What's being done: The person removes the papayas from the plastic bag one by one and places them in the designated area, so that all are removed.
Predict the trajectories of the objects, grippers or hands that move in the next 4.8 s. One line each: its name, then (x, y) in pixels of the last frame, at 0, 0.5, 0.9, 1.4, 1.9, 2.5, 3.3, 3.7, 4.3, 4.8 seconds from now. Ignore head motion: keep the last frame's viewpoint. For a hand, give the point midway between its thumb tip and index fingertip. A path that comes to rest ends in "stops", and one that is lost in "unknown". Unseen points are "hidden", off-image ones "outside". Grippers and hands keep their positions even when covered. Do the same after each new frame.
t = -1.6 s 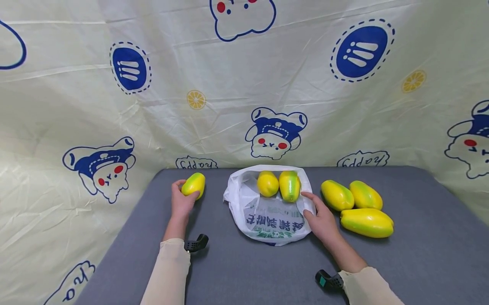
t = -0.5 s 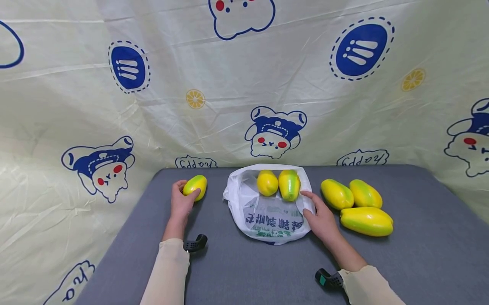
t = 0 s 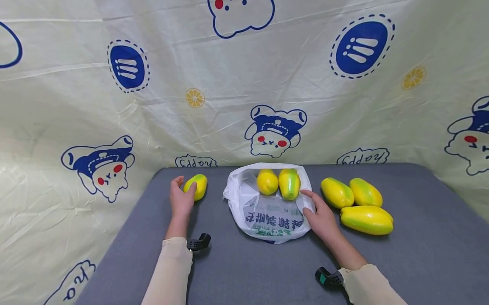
yellow papaya: (267, 181) (267, 181) (267, 181) (267, 181) (267, 181) (269, 181) (268, 181) (268, 181) (263, 183) (247, 175)
left hand: (198, 179) (205, 175) (218, 171) (247, 171) (271, 173) (279, 173) (280, 178) (279, 180) (274, 183) (259, 176)

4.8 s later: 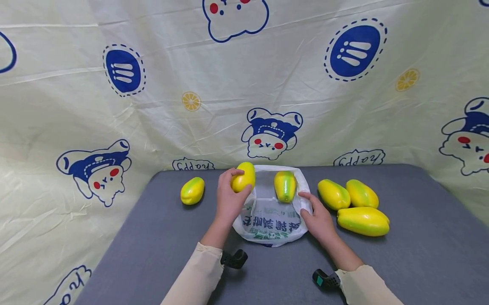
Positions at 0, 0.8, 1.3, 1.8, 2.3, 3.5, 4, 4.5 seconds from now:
yellow papaya: (244, 177) (216, 179) (213, 183) (214, 188) stops
left hand: (255, 179) (229, 179) (225, 183) (225, 187) (225, 186) (233, 177) (258, 177) (277, 182)

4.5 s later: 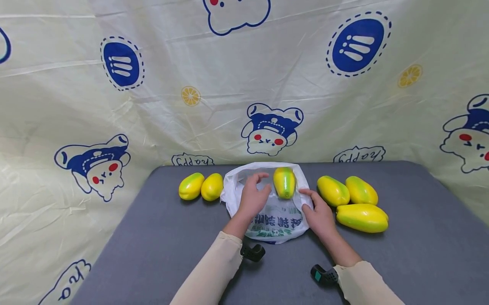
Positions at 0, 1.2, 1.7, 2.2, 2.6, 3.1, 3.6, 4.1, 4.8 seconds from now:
green-striped yellow papaya: (284, 182) (284, 180) (284, 180) (284, 179) (283, 180) (278, 184) (272, 194) (258, 209) (222, 212)
left hand: (277, 179) (297, 179) (296, 179) (293, 180) (291, 180) (286, 184) (279, 194) (262, 205) (226, 208)

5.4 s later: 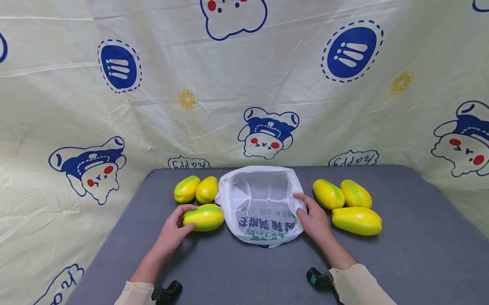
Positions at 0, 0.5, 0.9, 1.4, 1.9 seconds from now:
left hand: (206, 214) (201, 213) (198, 213) (195, 207) (215, 199)

